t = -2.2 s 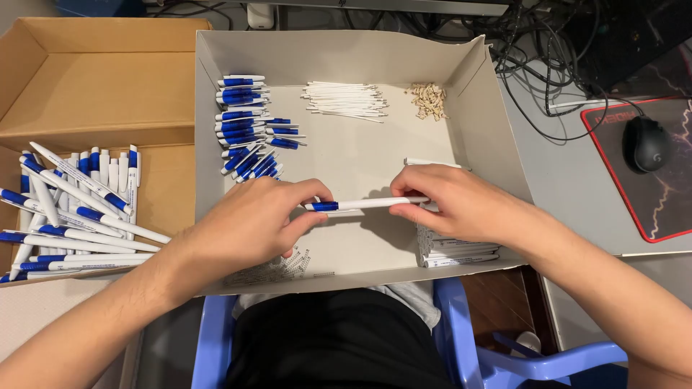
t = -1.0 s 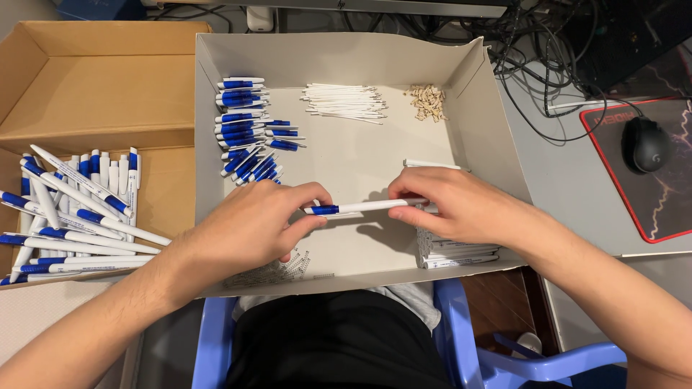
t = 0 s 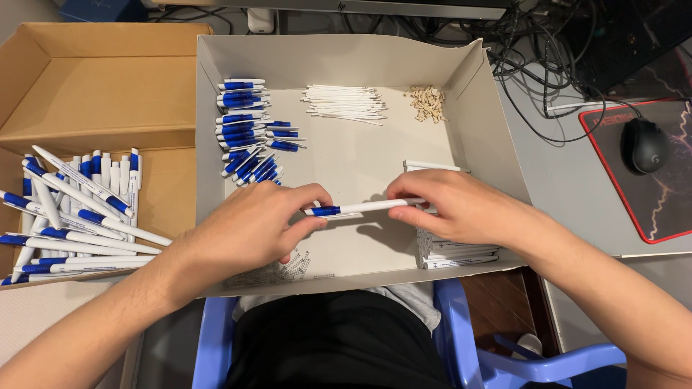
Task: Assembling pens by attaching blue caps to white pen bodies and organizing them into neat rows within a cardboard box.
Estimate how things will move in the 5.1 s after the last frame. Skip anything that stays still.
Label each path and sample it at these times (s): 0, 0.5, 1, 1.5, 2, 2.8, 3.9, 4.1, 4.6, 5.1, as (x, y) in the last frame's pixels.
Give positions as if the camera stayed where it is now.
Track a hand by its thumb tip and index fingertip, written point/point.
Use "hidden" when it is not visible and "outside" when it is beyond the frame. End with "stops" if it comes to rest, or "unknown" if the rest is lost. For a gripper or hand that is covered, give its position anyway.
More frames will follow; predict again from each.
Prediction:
white pen barrel: (382, 204) (384, 204) (383, 207) (386, 206) (385, 203) (406, 183) (414, 175) (401, 187) (402, 184) (433, 157)
thin white ink refill: hidden hidden hidden hidden hidden (355, 196) (363, 181) (355, 199) (350, 199) (351, 181)
right hand: (392, 209)/(395, 207) (395, 214)/(398, 204) (395, 215)/(399, 206) (397, 213)/(399, 206) (394, 204)/(380, 204) (416, 186)/(409, 187) (426, 182)/(413, 187) (416, 193)/(402, 199) (413, 189)/(398, 187) (447, 162)/(435, 159)

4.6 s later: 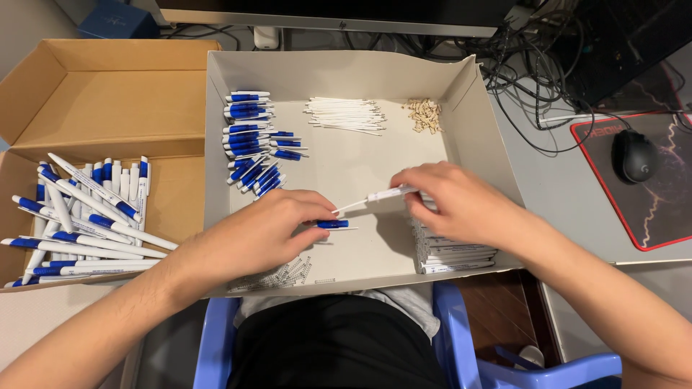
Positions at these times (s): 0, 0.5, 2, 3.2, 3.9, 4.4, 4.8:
white pen barrel: (400, 191) (429, 166) (444, 214) hidden hidden hidden hidden
blue pen cap with white clip: (331, 224) (322, 216) (323, 214) (327, 221) (302, 204) (269, 188) (268, 190)
thin white ink refill: (350, 205) (351, 188) (350, 185) (357, 193) (334, 179) (294, 152) (293, 153)
left hand: (324, 232)/(335, 225) (315, 225)/(325, 216) (318, 221)/(325, 218) (323, 227)/(330, 221) (293, 213)/(304, 205) (263, 198)/(271, 183) (259, 200)/(269, 185)
right hand: (410, 196)/(396, 194) (443, 170)/(431, 167) (459, 213)/(460, 217) (431, 191)/(438, 185) (410, 186)/(410, 192) (332, 228)/(335, 235) (273, 231)/(285, 233)

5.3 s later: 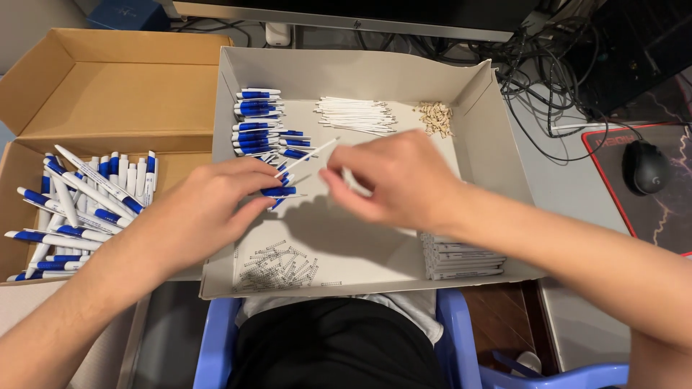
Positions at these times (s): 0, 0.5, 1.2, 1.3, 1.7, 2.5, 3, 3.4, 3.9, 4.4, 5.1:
blue pen cap with white clip: (278, 191) (291, 196) (298, 206) (299, 205) (328, 187) (335, 175) (267, 112) hidden hidden hidden hidden
thin white ink refill: (306, 158) (319, 170) (354, 107) hidden hidden hidden hidden hidden hidden hidden hidden
left hand: (272, 200)/(281, 184) (283, 205)/(296, 191) (290, 213)/(301, 206) (291, 210)/(304, 203) (325, 201)/(335, 182) (328, 184)/(343, 165) (264, 124)/(264, 99) (243, 113)/(245, 107) (232, 114)/(235, 117) (163, 69)/(174, 62) (128, 158)/(127, 173)
right hand: (326, 171)/(338, 189) (353, 156)/(363, 156) (382, 104)/(383, 110) (371, 107)/(371, 92) (317, 156)/(299, 181) (342, 161)/(319, 160) (428, 101)/(420, 106) (451, 107)/(450, 110) (442, 109)/(450, 114) (449, 145)/(442, 142) (437, 206)/(435, 205)

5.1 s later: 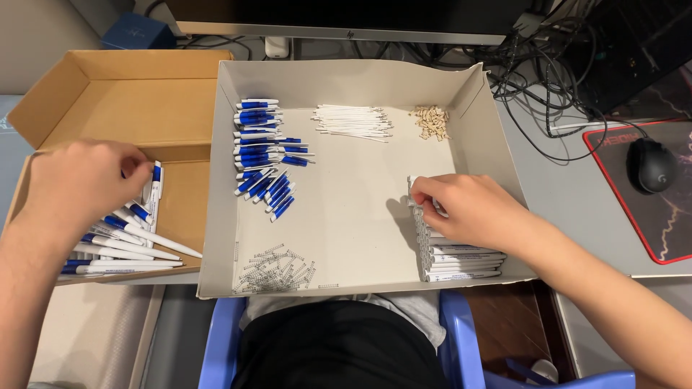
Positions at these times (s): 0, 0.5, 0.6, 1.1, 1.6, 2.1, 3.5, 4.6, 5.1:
white pen barrel: (155, 205) (160, 201) (158, 198) (201, 143) (381, 192) (385, 212) stops
blue pen cap with white clip: (157, 173) (168, 166) (166, 156) (216, 176) (271, 197) (333, 222) stops
left hand: (135, 166)/(134, 180) (175, 173)/(165, 174) (172, 166)/(165, 164) (132, 141)/(134, 128) (329, 202)/(331, 201) (323, 234)/(326, 222) (320, 231)/(329, 219) (328, 225)/(322, 245) (325, 219)/(333, 228)
right hand: (431, 208)/(429, 206) (427, 205)/(422, 205) (428, 204)/(423, 205) (427, 203)/(420, 201) (400, 206)/(384, 183) (392, 219)/(391, 216) (399, 206)/(414, 228) (395, 215)/(404, 229) (395, 217)/(395, 223)

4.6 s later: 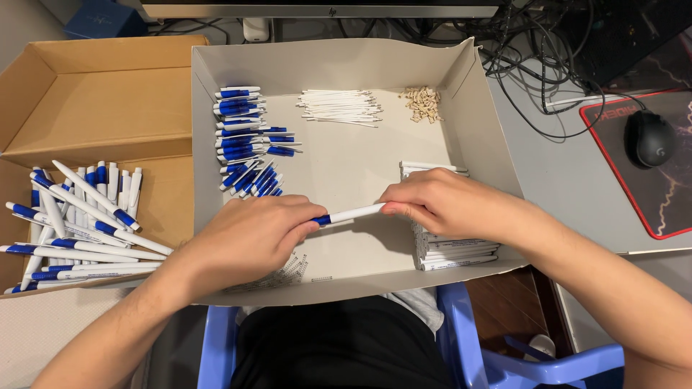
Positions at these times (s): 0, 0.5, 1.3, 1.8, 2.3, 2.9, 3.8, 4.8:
left hand: (316, 220)/(312, 240) (312, 213)/(322, 222) (310, 228)/(319, 229) (312, 228)/(320, 231) (313, 229)/(320, 231) stops

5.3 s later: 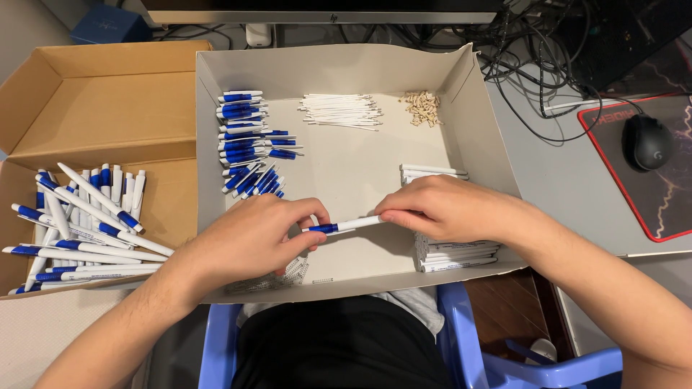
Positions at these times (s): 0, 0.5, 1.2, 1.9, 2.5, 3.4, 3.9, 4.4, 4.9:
white pen barrel: (374, 219) (377, 217) (375, 212) (375, 208) (372, 202) (383, 188) (370, 201) (373, 198) (404, 181)
blue pen cap with white clip: (323, 228) (324, 228) (326, 227) (328, 218) (329, 216) (321, 202) (301, 201) stops
thin white ink refill: hidden hidden hidden hidden hidden (341, 198) (335, 220) (336, 223) (349, 213)
left hand: (314, 237)/(321, 237) (316, 234)/(320, 240) (307, 221)/(309, 252) (319, 226)/(327, 230) (314, 212)/(317, 247) (314, 217)/(318, 203) (322, 231)/(306, 225) (324, 230)/(287, 223) (318, 229)/(288, 225)
right hand: (383, 215)/(382, 225) (388, 220)/(398, 220) (387, 217)/(392, 211) (384, 212)/(377, 212) (387, 202)/(370, 197) (395, 191)/(380, 187) (390, 196)/(372, 194) (392, 197)/(367, 183) (427, 181)/(405, 163)

